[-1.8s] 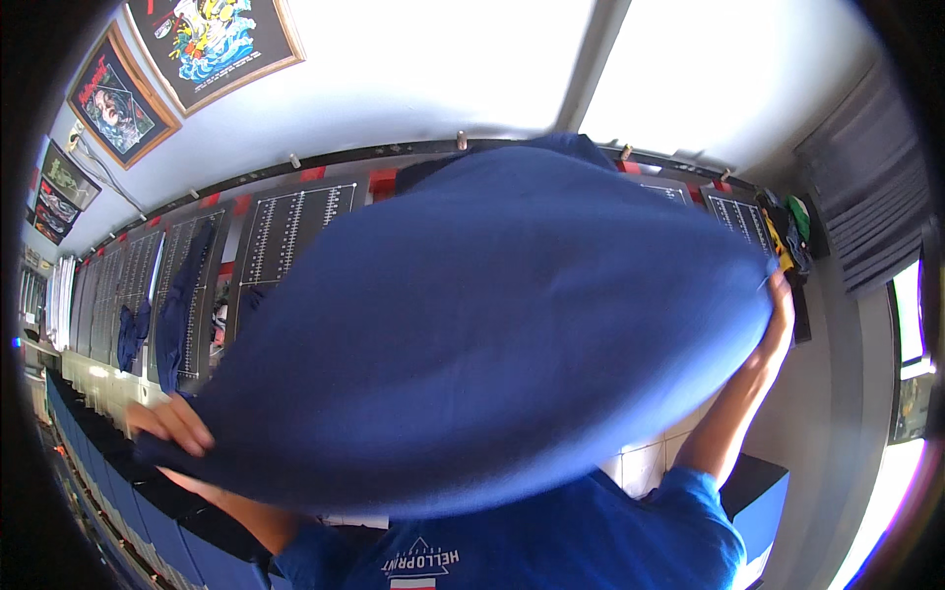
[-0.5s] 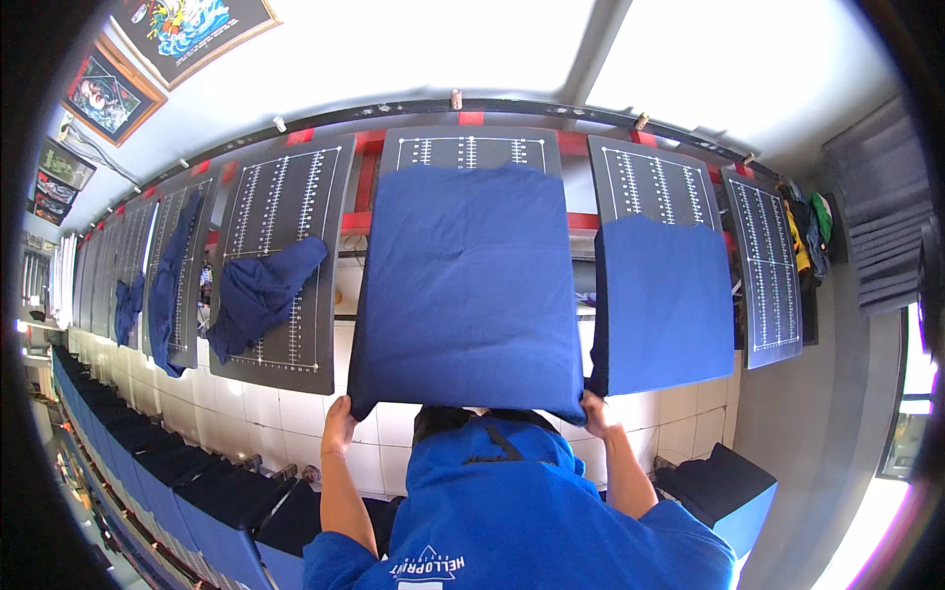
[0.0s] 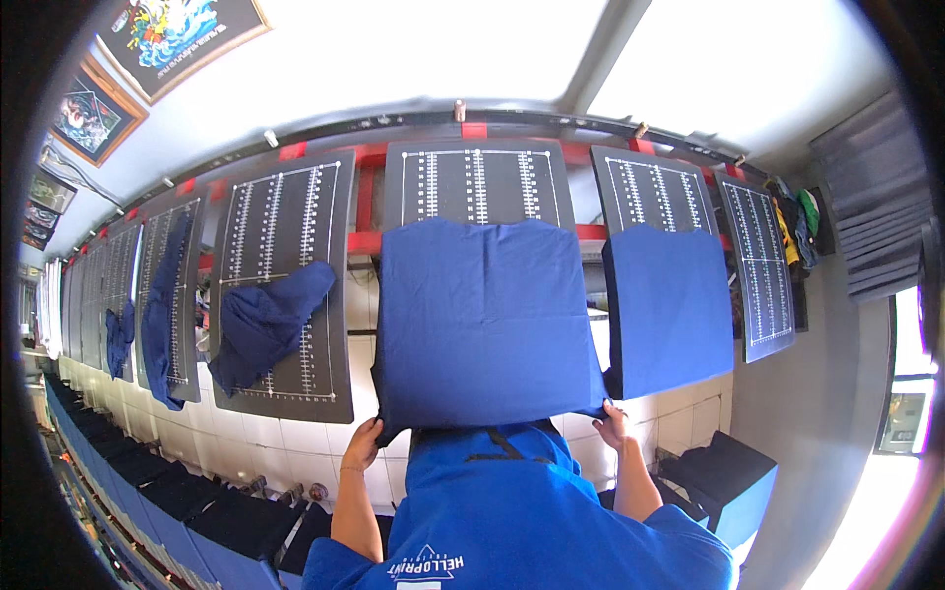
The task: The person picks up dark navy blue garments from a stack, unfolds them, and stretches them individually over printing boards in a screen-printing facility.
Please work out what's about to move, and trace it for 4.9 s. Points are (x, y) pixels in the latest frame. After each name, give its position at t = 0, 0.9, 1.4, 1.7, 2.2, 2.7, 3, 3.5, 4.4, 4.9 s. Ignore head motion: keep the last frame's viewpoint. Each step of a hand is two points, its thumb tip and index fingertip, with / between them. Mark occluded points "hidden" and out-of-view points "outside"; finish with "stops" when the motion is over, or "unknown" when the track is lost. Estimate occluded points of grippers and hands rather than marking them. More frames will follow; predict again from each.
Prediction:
left hand: (381, 418)/(390, 417) (365, 273)/(381, 277) (360, 269)/(360, 275) (360, 258)/(360, 263) (360, 258)/(358, 263) (359, 249)/(357, 254) (368, 253)/(362, 249) (366, 320)/(386, 318) (370, 367)/(389, 369) (363, 254)/(377, 256)
right hand: (604, 399)/(598, 397) (596, 276)/(580, 283) (603, 267)/(608, 267) (601, 255)/(606, 256) (599, 253)/(606, 255) (599, 245)/(605, 247) (589, 247)/(599, 243) (591, 298)/(580, 296) (583, 371)/(567, 378) (584, 257)/(569, 262)

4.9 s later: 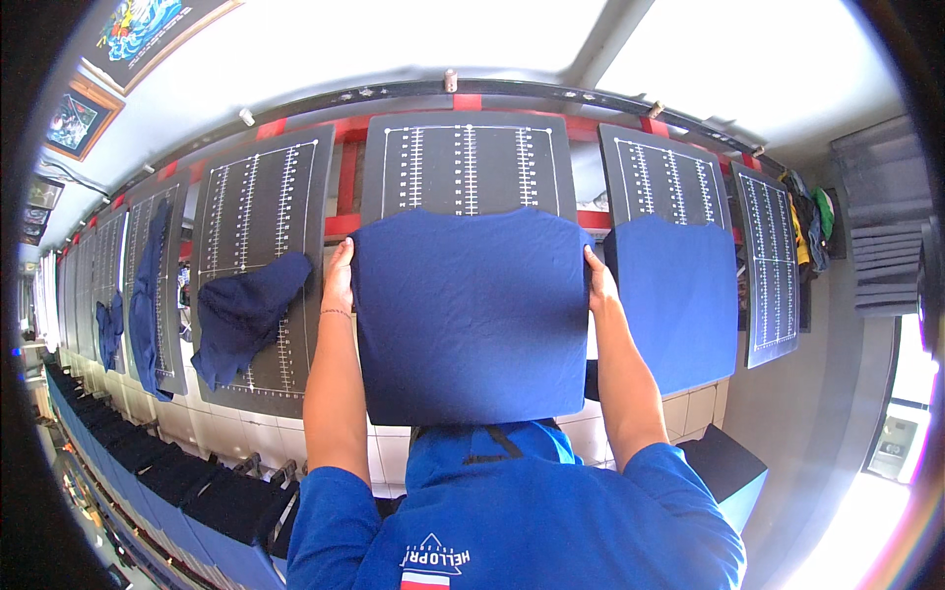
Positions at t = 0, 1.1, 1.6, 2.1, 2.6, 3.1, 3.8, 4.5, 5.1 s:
navy blue shirt fabric panel: (247, 314) (247, 314) (247, 314) (247, 314) (247, 314) (247, 314) (247, 314) (225, 317) (122, 311)
left hand: (345, 238)/(360, 240) (357, 362)/(378, 366) (349, 371)/(367, 375) (364, 430)/(354, 429) (426, 274)/(393, 243) (551, 385)/(547, 347) (386, 375)/(362, 350) (194, 352)/(193, 349) (44, 351)/(47, 349)
right hand: (585, 246)/(569, 249) (459, 332)/(458, 284) (416, 399)/(395, 351) (360, 396)/(342, 345) (520, 301)/(546, 261) (531, 232)/(552, 196) (399, 264)/(430, 224) (238, 302)/(235, 296) (386, 58)/(398, 53)

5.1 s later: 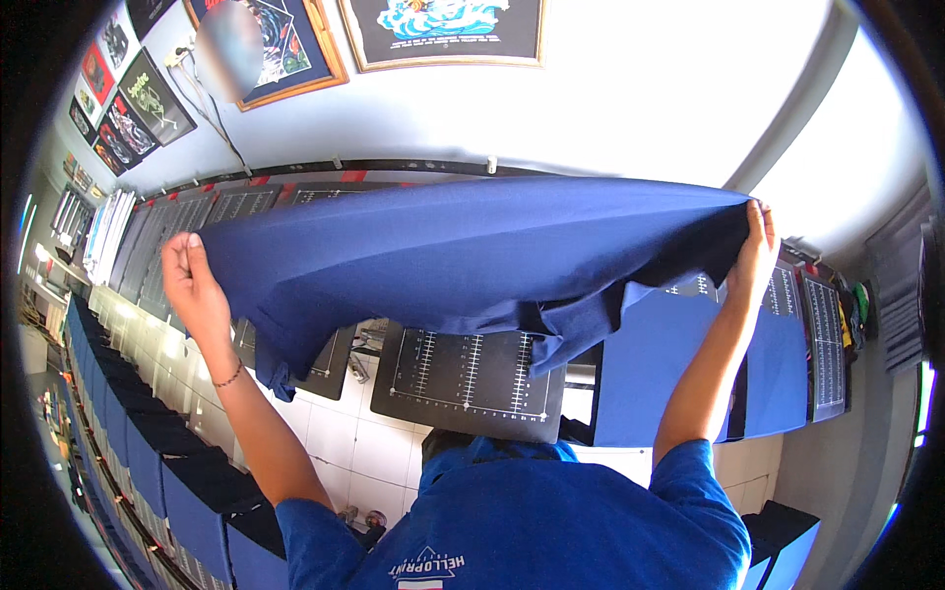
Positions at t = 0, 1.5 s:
navy blue shirt fabric panel: (472, 258) (473, 312)
left hand: (192, 238)/(196, 241) (371, 319)/(366, 304)
right hand: (755, 202)/(748, 198) (432, 407)/(444, 393)

